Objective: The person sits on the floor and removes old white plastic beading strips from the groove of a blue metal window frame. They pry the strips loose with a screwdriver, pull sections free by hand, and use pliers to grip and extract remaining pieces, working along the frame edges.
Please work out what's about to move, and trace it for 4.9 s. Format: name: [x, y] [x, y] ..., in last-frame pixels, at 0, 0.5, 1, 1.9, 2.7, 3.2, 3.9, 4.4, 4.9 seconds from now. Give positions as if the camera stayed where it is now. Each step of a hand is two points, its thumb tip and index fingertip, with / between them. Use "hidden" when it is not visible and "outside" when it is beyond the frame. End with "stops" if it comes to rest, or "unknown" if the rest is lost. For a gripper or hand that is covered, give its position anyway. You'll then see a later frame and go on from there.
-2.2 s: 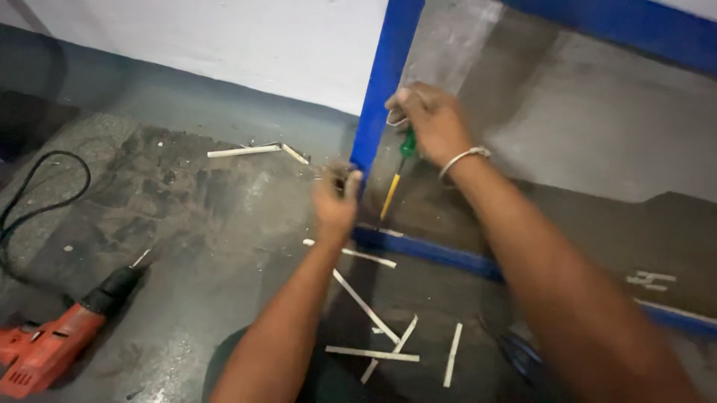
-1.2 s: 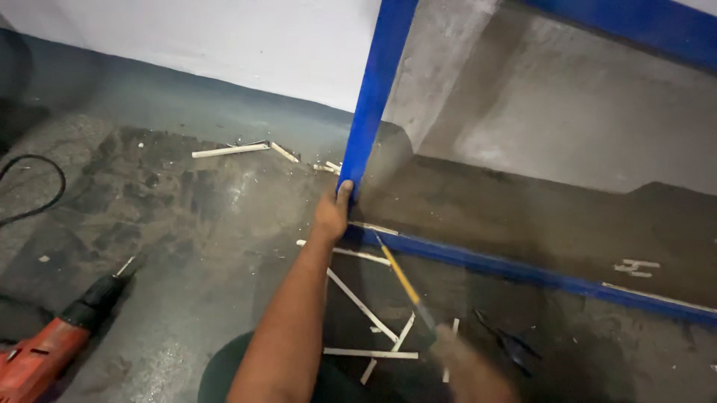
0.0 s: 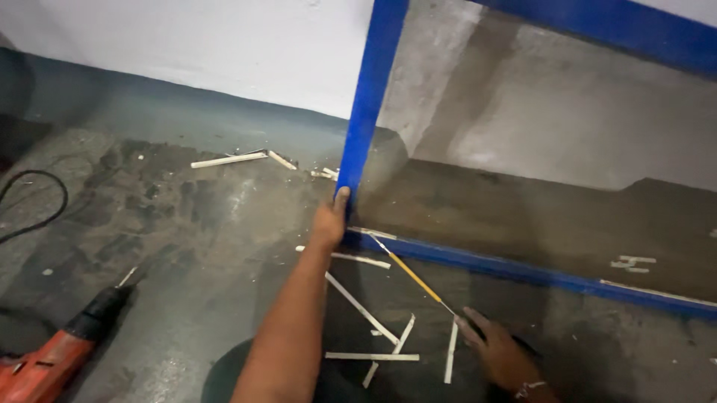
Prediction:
screwdriver with green handle and yellow shaft: [439, 301] [486, 281] [493, 237] [489, 228] [486, 230] [475, 248] [465, 244] [454, 198] [465, 249]
blue metal window frame: [538, 154] [534, 160] [521, 149] [507, 152] [509, 148] [487, 152] [496, 149] [509, 151] [508, 148]
short white beading strip: [373, 233] [373, 233] [373, 233] [373, 233] [373, 233] [373, 233] [373, 233] [392, 210] [381, 216]
left hand: [348, 183]/[340, 196] [345, 187]/[338, 193] [349, 185]/[346, 204] [353, 178]/[352, 194] [354, 174]/[350, 182] [355, 176]/[347, 182] [351, 177]/[352, 199] [359, 178]/[359, 185] [352, 179]/[354, 189]
right hand: [476, 342]/[458, 317] [527, 315]/[520, 288] [542, 254]/[521, 232] [531, 237]/[516, 226] [537, 240]/[513, 228] [514, 261]/[497, 247] [500, 257]/[485, 247] [483, 207]/[494, 200] [493, 265]/[488, 253]

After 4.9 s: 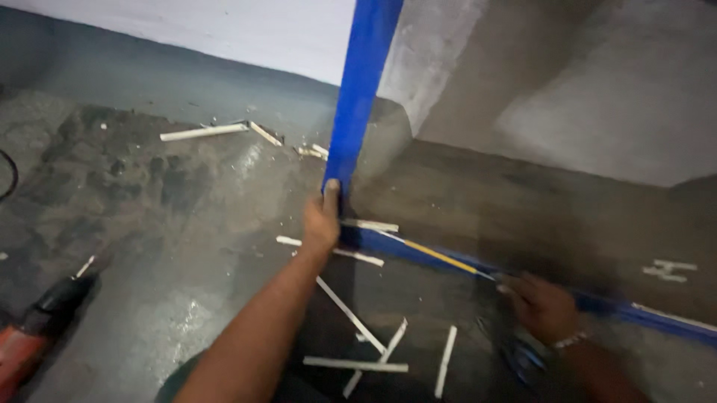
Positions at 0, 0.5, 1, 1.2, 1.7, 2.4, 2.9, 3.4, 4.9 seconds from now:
screwdriver with green handle and yellow shaft: [473, 270] [462, 273] [452, 253] [466, 255] [439, 264] [484, 301] [473, 291] [481, 293] [487, 306]
blue metal window frame: [538, 146] [567, 154] [569, 173] [545, 173] [544, 157] hidden outside hidden outside
short white beading strip: [371, 225] [371, 227] [370, 227] [367, 227] [370, 223] [389, 223] hidden hidden hidden
left hand: [333, 182]/[338, 192] [333, 181]/[336, 178] [330, 181]/[337, 179] [330, 179]/[333, 176] [334, 181]/[337, 200] [376, 229]/[384, 213] [376, 227]/[379, 219] [484, 312]/[497, 297] [119, 94]/[160, 85]
right hand: [508, 292]/[502, 277] [494, 291]/[490, 279] [493, 274]/[484, 251] [506, 282]/[500, 257] [465, 286]/[464, 273] [508, 313]/[505, 303] [482, 296]/[482, 288] [483, 300]/[486, 292] [494, 315]/[499, 304]

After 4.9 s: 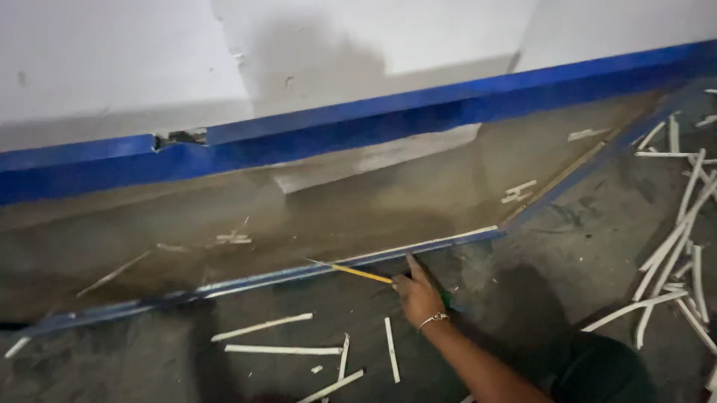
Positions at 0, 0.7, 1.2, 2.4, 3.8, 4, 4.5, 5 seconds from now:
screwdriver with green handle and yellow shaft: [388, 281] [427, 292] [468, 293] [344, 272] [378, 172] [374, 171] [391, 167] [389, 159]
blue-handled pliers: [443, 309] [443, 309] [443, 309] [433, 305] [429, 293] [449, 284] [530, 105] [450, 101]
blue metal window frame: [342, 201] [278, 147] stops
straight white beading strip: [283, 349] [283, 349] [281, 351] [198, 345] stops
straight white beading strip: [330, 387] [330, 387] [333, 387] [150, 369] stops
white beading strip with ragged end: [342, 369] [342, 369] [341, 377] [253, 357] stops
left hand: outside/[36, 243] [140, 184]/[99, 159] [359, 358]/[329, 302] [362, 272]/[361, 267] [399, 161]/[388, 180] [398, 158]/[386, 174] [415, 159]/[405, 171] [410, 155]/[405, 160]
right hand: [395, 284]/[396, 275] [441, 302]/[441, 296] [516, 313]/[507, 290] [431, 319]/[432, 273] [429, 286]/[424, 287] [452, 271]/[443, 280] [479, 113]/[489, 106] [446, 125]/[442, 102]

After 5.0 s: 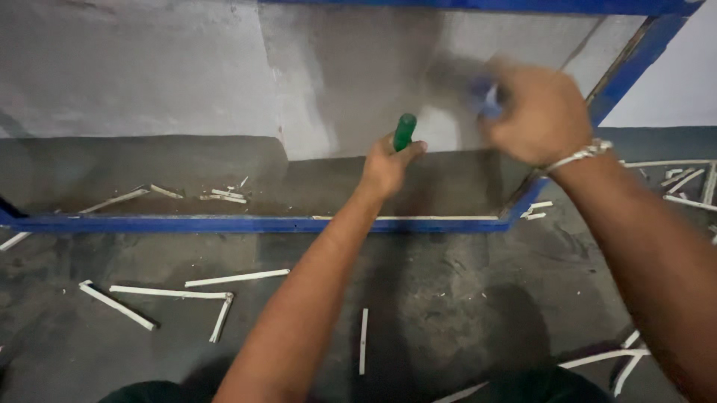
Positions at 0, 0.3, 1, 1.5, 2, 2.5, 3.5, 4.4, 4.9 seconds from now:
screwdriver with green handle and yellow shaft: [400, 146] [400, 140] [389, 159] [396, 191] [396, 301] [435, 222] [374, 305] [448, 258] [437, 231]
blue-handled pliers: [476, 90] [439, 126] [467, 308] stops
long white beading strip: [407, 217] [407, 217] [407, 217] [406, 218] [416, 223] [416, 220] [422, 223] [430, 220] [429, 221]
left hand: [422, 146]/[416, 151] [425, 136]/[417, 144] [332, 243]/[323, 203] [319, 229]/[325, 205] [322, 233]/[320, 214] [321, 232]/[319, 220] [343, 219]/[322, 219] [347, 218]/[340, 219] [351, 220]/[340, 221]
right hand: [467, 118]/[468, 92] [469, 165]/[470, 146] [391, 104]/[402, 88] [411, 170]/[415, 161] [401, 362]/[400, 355] [456, 229]/[466, 222] [370, 329]/[364, 326] [478, 287]/[475, 272] [467, 248]/[464, 240]

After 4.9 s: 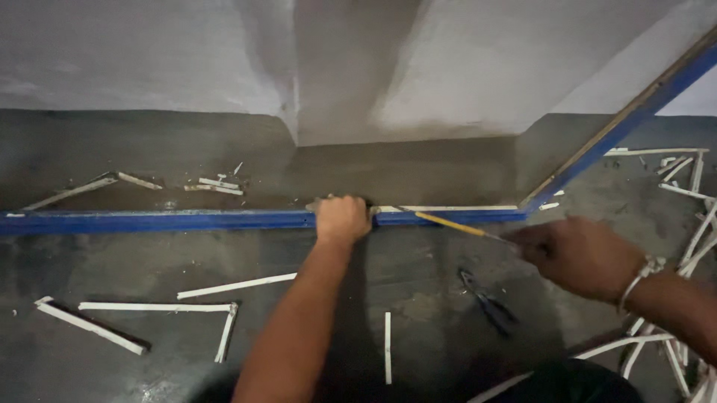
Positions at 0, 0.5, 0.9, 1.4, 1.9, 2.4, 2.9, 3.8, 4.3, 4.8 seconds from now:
screwdriver with green handle and yellow shaft: [483, 233] [441, 191] [461, 260] [436, 297] [479, 220] [467, 215] [477, 221] [472, 237] [470, 245] [455, 237]
blue metal window frame: [286, 87] [284, 93] [283, 95] [288, 88] [298, 94] [297, 98] [300, 96] [293, 108] stops
long white beading strip: [439, 208] [433, 207] [435, 208] [437, 208] [419, 210] [413, 207] [416, 214] [411, 227] [422, 227] [409, 225]
left hand: [369, 213]/[355, 214] [366, 212]/[354, 213] [371, 215]/[354, 215] [374, 214]/[353, 214] [323, 225]/[308, 198] [295, 222]/[279, 205] [296, 235]/[278, 213] [299, 231]/[299, 239] stops
right hand: [523, 255]/[512, 243] [454, 181]/[483, 185] [495, 294]/[490, 285] [448, 338]/[448, 336] [513, 232]/[505, 223] [499, 227]/[492, 218] [514, 231]/[505, 220] [501, 249]/[495, 235] [495, 256]/[484, 243] [489, 252]/[486, 245]

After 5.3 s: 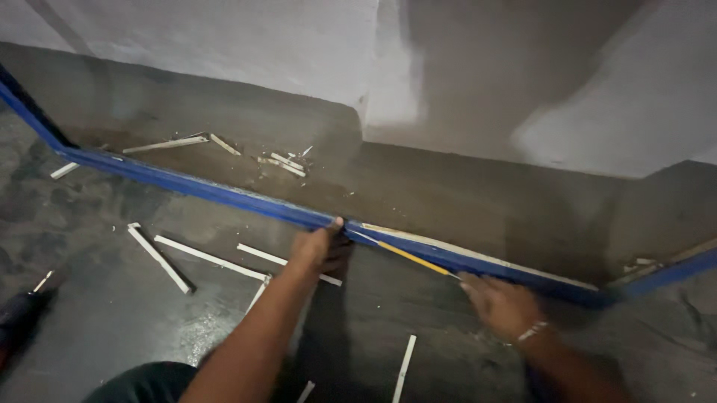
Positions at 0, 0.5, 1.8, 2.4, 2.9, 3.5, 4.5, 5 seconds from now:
screwdriver with green handle and yellow shaft: [447, 273] [532, 289] [508, 285] [505, 278] [453, 274] [531, 293] [527, 280] [516, 274]
right hand: [474, 294]/[466, 275] [573, 319]/[572, 301] [525, 303]/[525, 291] [528, 293]/[527, 277] [466, 287]/[475, 282] [554, 322]/[573, 323] [542, 301]/[553, 299] [544, 296]/[553, 290]

